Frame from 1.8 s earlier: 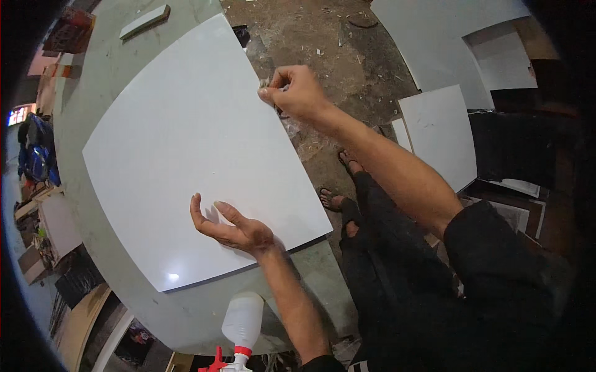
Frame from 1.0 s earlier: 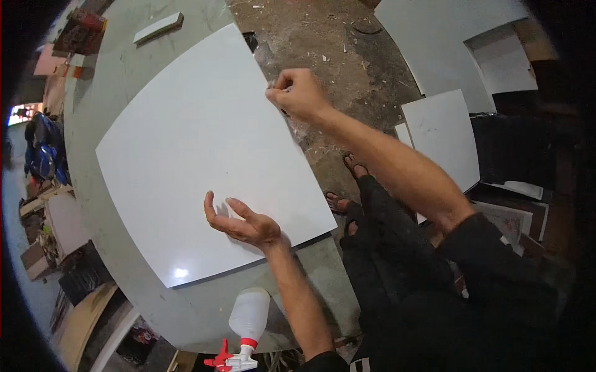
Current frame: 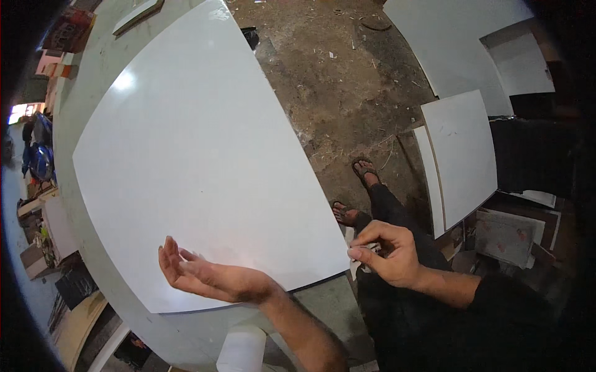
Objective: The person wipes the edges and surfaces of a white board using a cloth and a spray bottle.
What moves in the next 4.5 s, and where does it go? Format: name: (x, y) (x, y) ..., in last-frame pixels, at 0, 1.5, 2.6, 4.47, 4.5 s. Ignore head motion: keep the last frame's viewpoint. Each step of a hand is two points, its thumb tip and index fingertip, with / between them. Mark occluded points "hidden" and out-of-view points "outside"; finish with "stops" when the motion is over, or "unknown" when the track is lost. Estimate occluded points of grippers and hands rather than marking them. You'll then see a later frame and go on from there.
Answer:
small grayish cloth: (361, 253) (326, 190) (292, 114) (306, 120) (308, 130)
left hand: (187, 271)/(163, 249) (188, 283)/(168, 258) (207, 256)/(184, 247) (214, 4)/(208, 15) (214, 3)/(208, 14)
right hand: (354, 255)/(353, 243) (312, 188)/(330, 192) (266, 107)/(287, 113) (294, 126)/(311, 129) (294, 129)/(311, 131)

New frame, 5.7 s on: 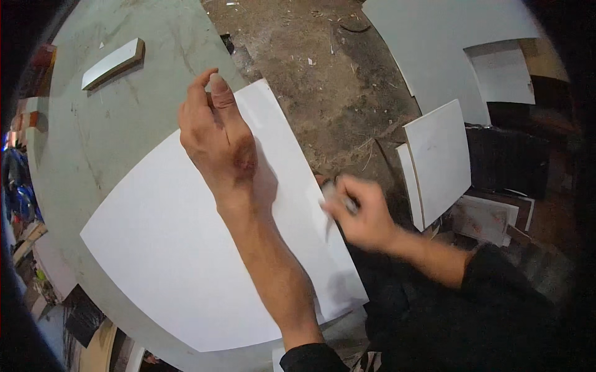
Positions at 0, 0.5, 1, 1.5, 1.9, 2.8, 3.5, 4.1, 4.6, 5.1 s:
small grayish cloth: (333, 197) (319, 105) (324, 160) (301, 117) (293, 103) (302, 96) (272, 97) (298, 105) (308, 137) (310, 135)
left hand: (222, 77)/(216, 76) (207, 91)/(208, 80) (219, 90)/(220, 78) (215, 88)/(216, 79) (215, 90)/(217, 85) (214, 91)/(216, 83) (211, 91)/(217, 83) (208, 90)/(215, 83) (216, 93)/(220, 84) (212, 93)/(220, 82)
right hand: (326, 206)/(335, 206) (310, 107)/(323, 110) (314, 161)/(322, 157) (286, 113)/(302, 118) (282, 101)/(298, 105) (293, 97)/(305, 99) (267, 86)/(282, 87) (292, 108)/(307, 111) (294, 138)/(309, 139) (306, 130)/(318, 130)

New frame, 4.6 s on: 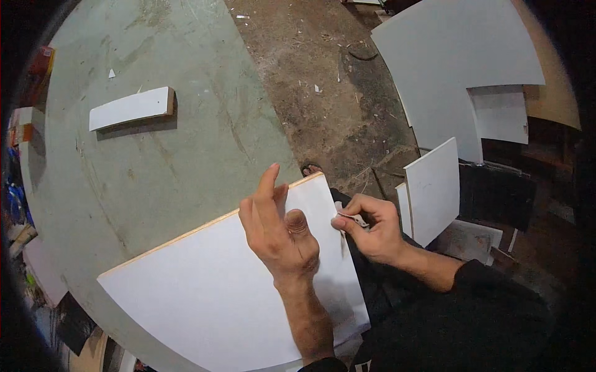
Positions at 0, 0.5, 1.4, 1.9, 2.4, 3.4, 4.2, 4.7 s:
small grayish cloth: (346, 217) (347, 214) (361, 138) (387, 188) (348, 289) (362, 301) (363, 335) (359, 345)
left hand: (298, 212)/(275, 169) (298, 215)/(276, 169) (308, 191)/(288, 176) (311, 163)/(304, 175) (269, 334)/(259, 328) (342, 352)/(324, 353) (304, 371)/outside (380, 364)/(358, 356)
right hand: (334, 217)/(345, 218) (344, 211)/(353, 210) (351, 131)/(359, 139) (383, 184)/(387, 186) (355, 276)/(349, 277) (366, 305)/(365, 308) (362, 334)/(359, 328) (365, 344)/(350, 339)

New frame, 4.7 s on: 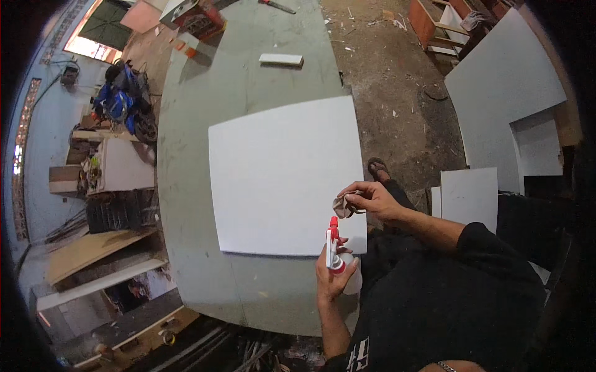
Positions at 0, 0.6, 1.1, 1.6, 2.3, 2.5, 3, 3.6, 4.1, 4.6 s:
small grayish cloth: (345, 206) (400, 120) (372, 112) (341, 104) (349, 115) (353, 98) (347, 117) (361, 98) (351, 118) (351, 113)
spray bottle with red trigger: (339, 260) (356, 161) (358, 162) (326, 235) (285, 309) (288, 305) (289, 314) stops
left hand: (356, 261)/(342, 240) (354, 156)/(350, 151) (354, 150)/(347, 147) (310, 240)/(285, 234) (283, 305)/(271, 315) (285, 299)/(274, 311) (323, 266)/(300, 285) (295, 101)/(269, 100) (290, 99)/(270, 97) (288, 100)/(271, 97)
right hand: (348, 198)/(340, 197) (402, 114)/(398, 115) (372, 110)/(370, 109) (351, 119)/(339, 111) (342, 133)/(346, 111) (337, 123)/(345, 102) (358, 139)/(345, 123) (372, 104)/(365, 95) (354, 123)/(351, 111) (352, 116)/(355, 114)

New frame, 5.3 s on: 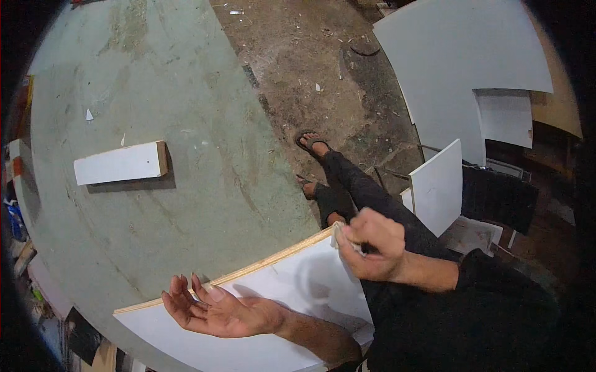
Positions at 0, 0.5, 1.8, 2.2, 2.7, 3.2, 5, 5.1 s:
small grayish cloth: (340, 235) (367, 228) (329, 228) (313, 223) (318, 231) (296, 249) hidden hidden
left hand: (204, 295)/(164, 293) (203, 297)/(163, 294) (214, 280)/(173, 281) (218, 277)/(173, 281) (214, 317)/(184, 313) (353, 349)/(340, 354) (350, 321)/(374, 299) (353, 319)/(375, 296)
right hand: (339, 240)/(346, 239) (367, 232)/(369, 222) (332, 251)/(332, 248) (317, 245)/(325, 240) (322, 252)/(325, 254) (314, 267)/(313, 267) (328, 336)/(297, 336) (257, 310)/(223, 292)

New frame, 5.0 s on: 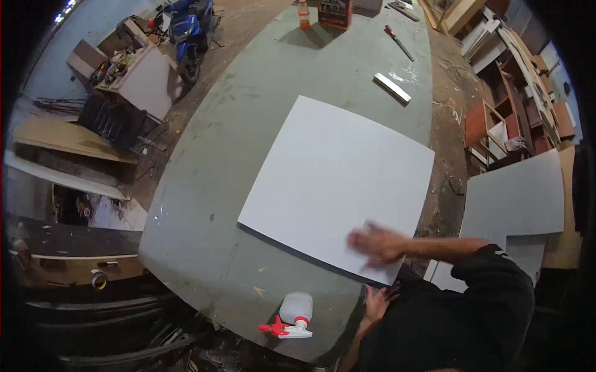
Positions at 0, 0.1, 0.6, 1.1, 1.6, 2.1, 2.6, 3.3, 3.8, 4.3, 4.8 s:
large white laminated board: (343, 186) (343, 186) (343, 186) (343, 186) (343, 186) (348, 175) (361, 143) (346, 112) (286, 65) (243, 84) (237, 83)
left hand: (364, 284)/(393, 280) (367, 285)/(395, 280) (370, 262)/(377, 257) (385, 193)/(380, 192) (397, 204)/(378, 194) (407, 199)/(379, 189) (405, 184)/(376, 182) (389, 241)/(343, 251) (276, 131)/(226, 144) (176, 174)/(161, 178) (144, 162)/(162, 169)
right hand: (364, 253)/(352, 228) (369, 176)/(371, 151) (378, 162)/(377, 138) (386, 239)/(374, 230) (389, 236)/(378, 232) (414, 176)/(408, 179) (431, 135)/(437, 149) (437, 42)/(433, 55) (290, 114)/(292, 73) outside (276, 115)/(257, 96)

